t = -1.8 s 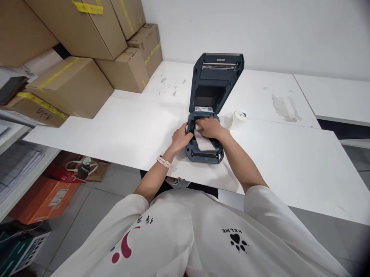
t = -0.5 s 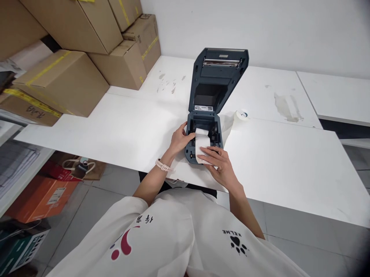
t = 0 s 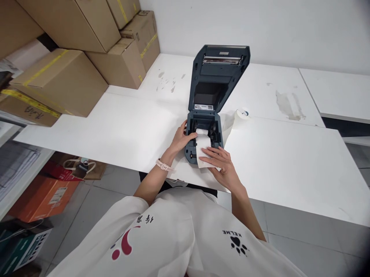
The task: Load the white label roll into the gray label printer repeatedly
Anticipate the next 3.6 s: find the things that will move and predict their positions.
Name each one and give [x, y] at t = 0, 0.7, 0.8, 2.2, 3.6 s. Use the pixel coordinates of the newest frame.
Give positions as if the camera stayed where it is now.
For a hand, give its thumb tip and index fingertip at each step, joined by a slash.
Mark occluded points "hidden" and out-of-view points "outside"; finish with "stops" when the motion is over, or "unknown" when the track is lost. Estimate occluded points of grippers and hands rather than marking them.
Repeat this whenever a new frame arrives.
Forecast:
gray label printer: [206, 117] [206, 117] [206, 117] [205, 136] [210, 132]
left hand: [197, 133]/[190, 120] [197, 132]/[187, 119] [200, 145]/[191, 126] [199, 149]/[184, 133] [180, 152]/[185, 164]
right hand: [208, 164]/[198, 159] [203, 170]/[198, 160] [205, 177]/[200, 163] [214, 148]/[213, 134] [224, 156]/[233, 127]

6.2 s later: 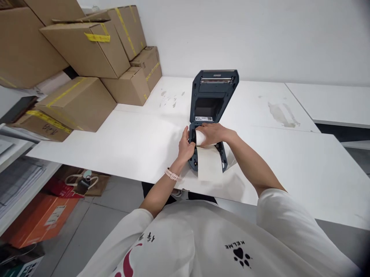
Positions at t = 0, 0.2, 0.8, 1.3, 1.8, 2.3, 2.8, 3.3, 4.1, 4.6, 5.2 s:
gray label printer: hidden [207, 127] [206, 126] [206, 126] [206, 126] [206, 126] [206, 126] [207, 127] [209, 143] stops
right hand: [201, 145]/[197, 134] [203, 144]/[199, 133] [206, 166]/[200, 158] [206, 167]/[200, 159] [204, 166]/[198, 159] [204, 166]/[199, 161] [203, 165]/[198, 161] [250, 72]/[231, 71] [221, 155]/[217, 141] [222, 155]/[214, 146] [215, 157]/[210, 152]

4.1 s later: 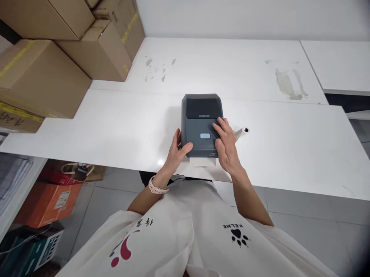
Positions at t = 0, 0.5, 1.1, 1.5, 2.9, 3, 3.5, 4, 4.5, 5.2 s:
gray label printer: [203, 126] [203, 127] [203, 128] [203, 128] [201, 107] stops
small white label roll: [244, 132] [244, 132] [244, 132] [244, 132] [244, 132] [244, 132] [244, 132] [244, 132] [211, 119] [196, 125]
large white label roll: hidden hidden hidden hidden [198, 120] [198, 121] [256, 94] [241, 105] stops
left hand: [192, 141]/[180, 127] [186, 150]/[181, 148] [195, 163]/[187, 177] [187, 153]/[179, 134] [183, 128]/[183, 116] stops
right hand: [217, 141]/[213, 124] [218, 140]/[209, 130] [210, 143]/[204, 138] [212, 148]/[217, 132] [195, 130]/[189, 113] [196, 129]/[189, 107] [243, 92]/[251, 77] [246, 131]/[252, 113] [212, 127]/[205, 113] [197, 167]/[191, 143]

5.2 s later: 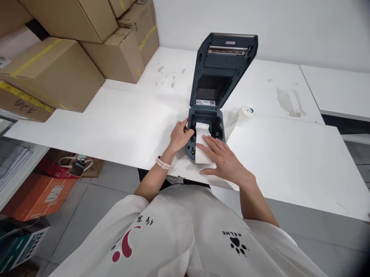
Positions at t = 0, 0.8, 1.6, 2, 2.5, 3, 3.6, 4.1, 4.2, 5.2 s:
gray label printer: [208, 112] [208, 111] [211, 128] [209, 130] [210, 132] [208, 131] [210, 115] [208, 112] stops
small white label roll: [202, 129] [205, 131] hidden hidden hidden hidden [205, 131] [203, 128] [202, 129] [248, 139]
left hand: [191, 130]/[192, 119] [202, 131]/[189, 117] [186, 139]/[182, 134] [199, 141]/[190, 131] [205, 163]/[200, 178] [207, 163]/[202, 178] [199, 130]/[190, 116] [192, 131]/[190, 109] stops
right hand: [200, 169]/[197, 145] [202, 174]/[201, 149] [252, 132]/[221, 116] [218, 145]/[210, 133] [218, 146]/[213, 135] [211, 149]/[208, 142] [269, 47]/[270, 4] [205, 126]/[200, 126] [202, 130]/[197, 128] [240, 119]/[245, 109]

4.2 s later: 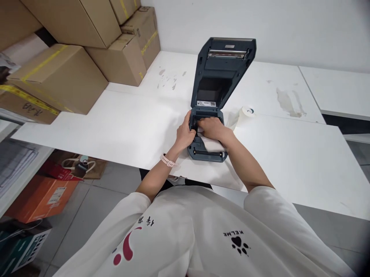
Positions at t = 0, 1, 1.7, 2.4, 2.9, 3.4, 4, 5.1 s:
gray label printer: [209, 112] [208, 112] [208, 113] [208, 111] [208, 111] [210, 112] [209, 130] [210, 131]
small white label roll: [203, 129] [249, 138] stops
large white label roll: [246, 116] [246, 115] [204, 125] [206, 126] [205, 126] [207, 125] hidden hidden
left hand: [194, 131]/[191, 110] [194, 130]/[189, 111] [193, 132]/[189, 111] [194, 131]/[192, 112] [198, 138]/[188, 126] [200, 147]/[187, 132] [201, 139]/[187, 126] [205, 165]/[197, 176]
right hand: [203, 130]/[198, 128] [240, 119]/[245, 109] [203, 133]/[199, 122] [194, 156]/[196, 139] [193, 158]/[196, 137] [262, 33]/[236, 38] [222, 145]/[226, 127] [214, 137]/[231, 118]

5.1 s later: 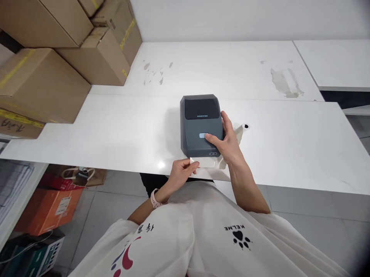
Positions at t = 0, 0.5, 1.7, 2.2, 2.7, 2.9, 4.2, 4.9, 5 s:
gray label printer: [202, 126] [202, 126] [199, 106] stops
small white label roll: [245, 128] [245, 128] [245, 128] [245, 128] [245, 128] [242, 125] [194, 125] stops
large white label roll: hidden hidden [196, 119] [250, 87] [240, 100] stops
left hand: [200, 162]/[194, 174] [181, 149]/[179, 133] [182, 127]/[181, 116] [183, 127]/[182, 116] [183, 128]/[182, 116] [183, 128]/[182, 116] [191, 125]/[185, 110] stops
right hand: [206, 132]/[222, 109] [219, 141]/[223, 122] [194, 128]/[187, 111] [238, 93]/[251, 72] [248, 127]/[253, 109] [241, 132]/[238, 125] [205, 150]/[197, 146] [200, 154]/[194, 143] [200, 155]/[194, 143]

